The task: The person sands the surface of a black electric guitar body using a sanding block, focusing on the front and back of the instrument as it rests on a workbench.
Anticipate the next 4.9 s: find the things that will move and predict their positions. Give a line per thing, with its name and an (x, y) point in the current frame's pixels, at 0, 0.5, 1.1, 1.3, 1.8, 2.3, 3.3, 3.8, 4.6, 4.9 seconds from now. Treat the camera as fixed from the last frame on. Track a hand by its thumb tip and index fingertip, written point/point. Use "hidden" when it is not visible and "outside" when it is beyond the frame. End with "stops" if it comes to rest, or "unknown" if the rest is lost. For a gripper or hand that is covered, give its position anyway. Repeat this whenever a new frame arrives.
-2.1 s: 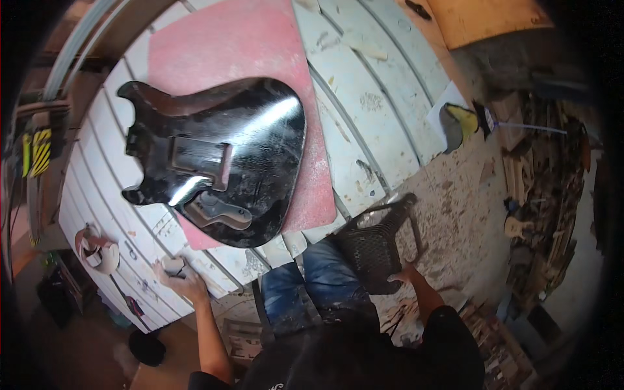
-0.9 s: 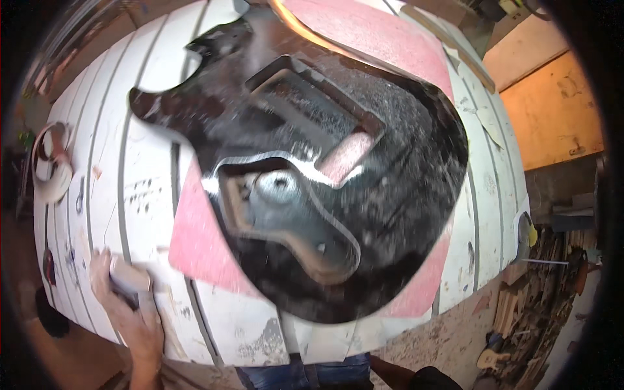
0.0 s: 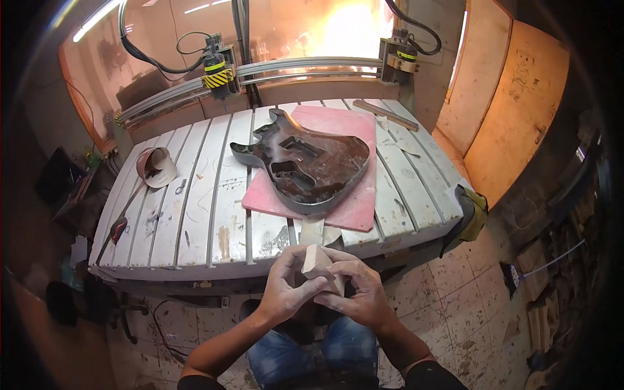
black electric guitar body: (308, 162) (308, 162) (304, 183) (292, 198) (286, 199) (296, 208) (295, 207) (293, 212) stops
small pale sanding block: (322, 268) (387, 182) (396, 182) (391, 182) (338, 196) (345, 188) (344, 170) (310, 205) (328, 178) (301, 221)
pink foam mat: (318, 162) (322, 162) (316, 176) (312, 193) stops
left hand: (324, 282)/(314, 249) (261, 193)/(249, 186) (269, 229)/(250, 223) (248, 244)/(230, 238) (272, 186)/(269, 171) (304, 190)/(296, 162) (302, 190)/(297, 162) (307, 175)/(295, 158) (312, 167)/(295, 162) (311, 166)/(293, 162)
right hand: (316, 302)/(324, 272) (382, 190)/(387, 183) (394, 187)/(396, 180) (392, 185)/(391, 175) (341, 211)/(339, 194) (341, 203)/(338, 191) (337, 184)/(334, 177) (307, 216)/(305, 209) (315, 210)/(314, 200) (306, 224)/(301, 215)

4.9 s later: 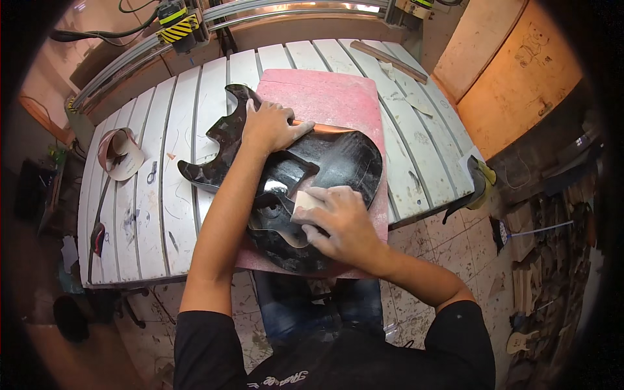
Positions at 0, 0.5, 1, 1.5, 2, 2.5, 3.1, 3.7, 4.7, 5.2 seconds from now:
small pale sanding block: (308, 207) (359, 140) (311, 196) (341, 160) (361, 161) (331, 224) (346, 199) (389, 164) (374, 183) (359, 203)
right hand: (315, 210)/(307, 200) (349, 165)/(344, 155) (321, 205)/(314, 196) (339, 179)/(333, 170) (353, 190)/(348, 182) (344, 227)/(336, 218) (354, 220)/(347, 211) (372, 199)/(368, 187) (375, 203)/(369, 192) (360, 228)/(355, 216)

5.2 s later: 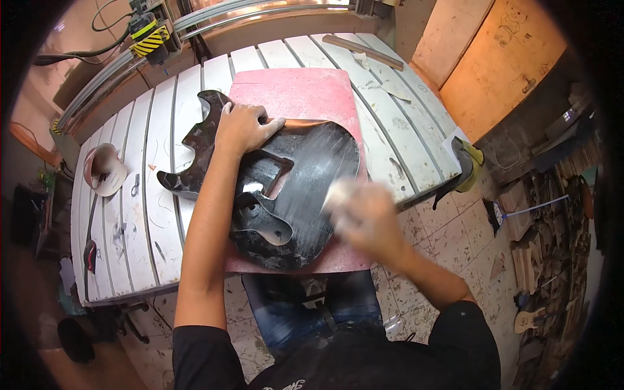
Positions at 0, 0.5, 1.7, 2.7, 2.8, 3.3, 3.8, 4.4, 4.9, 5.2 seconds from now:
small pale sanding block: (337, 195) (338, 206) (350, 131) (328, 132) (337, 119) (311, 170) (351, 122) (335, 172) (350, 120) (352, 132)
right hand: (341, 221)/(334, 209) (340, 223)/(333, 209) (345, 159)/(339, 150) (331, 147)/(324, 141) (330, 140)/(323, 133) (315, 179)/(308, 167) (346, 146)/(341, 136) (339, 182)/(332, 171) (349, 138)/(347, 130) (351, 151)/(349, 140)

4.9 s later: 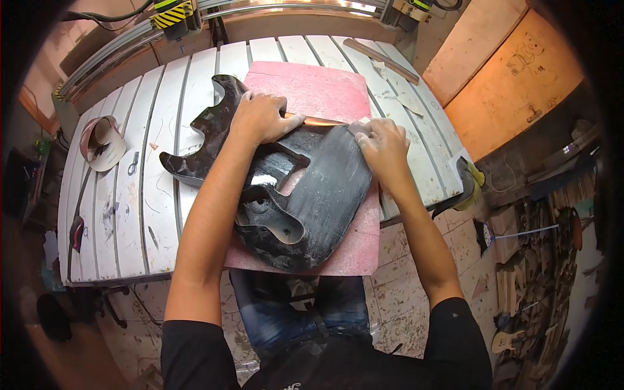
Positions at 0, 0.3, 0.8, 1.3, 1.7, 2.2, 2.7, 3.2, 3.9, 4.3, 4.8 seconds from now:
black electric guitar body: (283, 179) (280, 181) (287, 180) (284, 180) (279, 182) (281, 180) (282, 179) (276, 180) (278, 179) (276, 177) (274, 164)
small pale sanding block: (362, 127) (362, 139) (355, 123) (357, 154) (354, 174) (361, 144) (359, 159) (342, 183) (340, 204) (348, 169) hidden
left hand: (300, 119)/(277, 113) (300, 118)/(276, 115) (302, 118)/(279, 113) (301, 117)/(276, 114) (297, 116)/(273, 113) (298, 117)/(274, 112) (298, 117)/(274, 112) (298, 116)/(272, 112) (295, 117)/(269, 113) (295, 118)/(269, 113) (320, 139)/(307, 112)
right hand: (358, 144)/(356, 137) (358, 157)/(358, 147) (357, 140)/(355, 130) (355, 162)/(353, 152) (357, 179)/(353, 169) (357, 160)/(352, 151) (353, 181)/(347, 171) (349, 194)/(343, 183) (344, 216)/(337, 204) (344, 182)/(340, 173) (344, 361)/(348, 344)

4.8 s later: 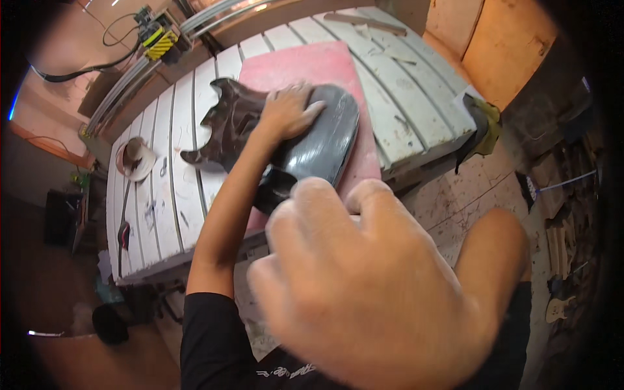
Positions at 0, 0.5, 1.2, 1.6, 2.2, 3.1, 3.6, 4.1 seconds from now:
small pale sanding block: hidden hidden (424, 163) (345, 118) (311, 137) (334, 88) (308, 139) (332, 89)
left hand: (317, 106)/(303, 86) (369, 176)/(363, 130) (341, 222)/(331, 162) (335, 210)/(302, 181) (343, 204)/(310, 181) (348, 203)/(314, 179) stops
right hand: (299, 288)/(306, 271) (226, 303)/(231, 285) (420, 167)/(421, 150) (352, 130)/(346, 117) (320, 141)/(317, 131) (334, 107)/(332, 100) (319, 142)/(313, 128) (334, 105)/(332, 100)

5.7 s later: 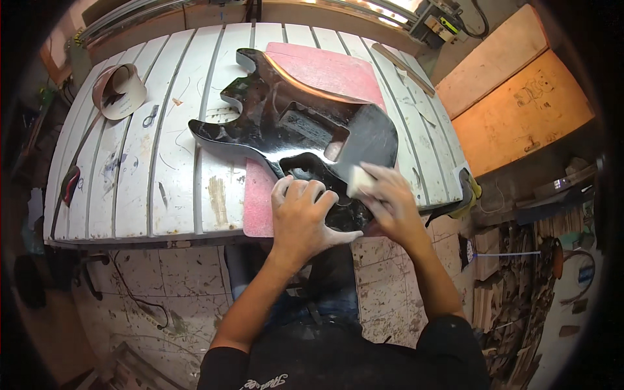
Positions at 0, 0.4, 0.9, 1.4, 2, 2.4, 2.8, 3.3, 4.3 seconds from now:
small pale sanding block: (361, 181) (370, 188) (349, 158) (366, 177) (367, 166) (361, 145) (361, 146) (351, 155) (354, 167)
right hand: (356, 189)/(356, 179) (369, 200)/(368, 191) (357, 184)/(356, 174) (367, 196)/(367, 186) (369, 183)/(371, 175) (365, 167)/(366, 157) (360, 164)/(362, 154) (357, 164)/(361, 153) (361, 174)/(359, 164)

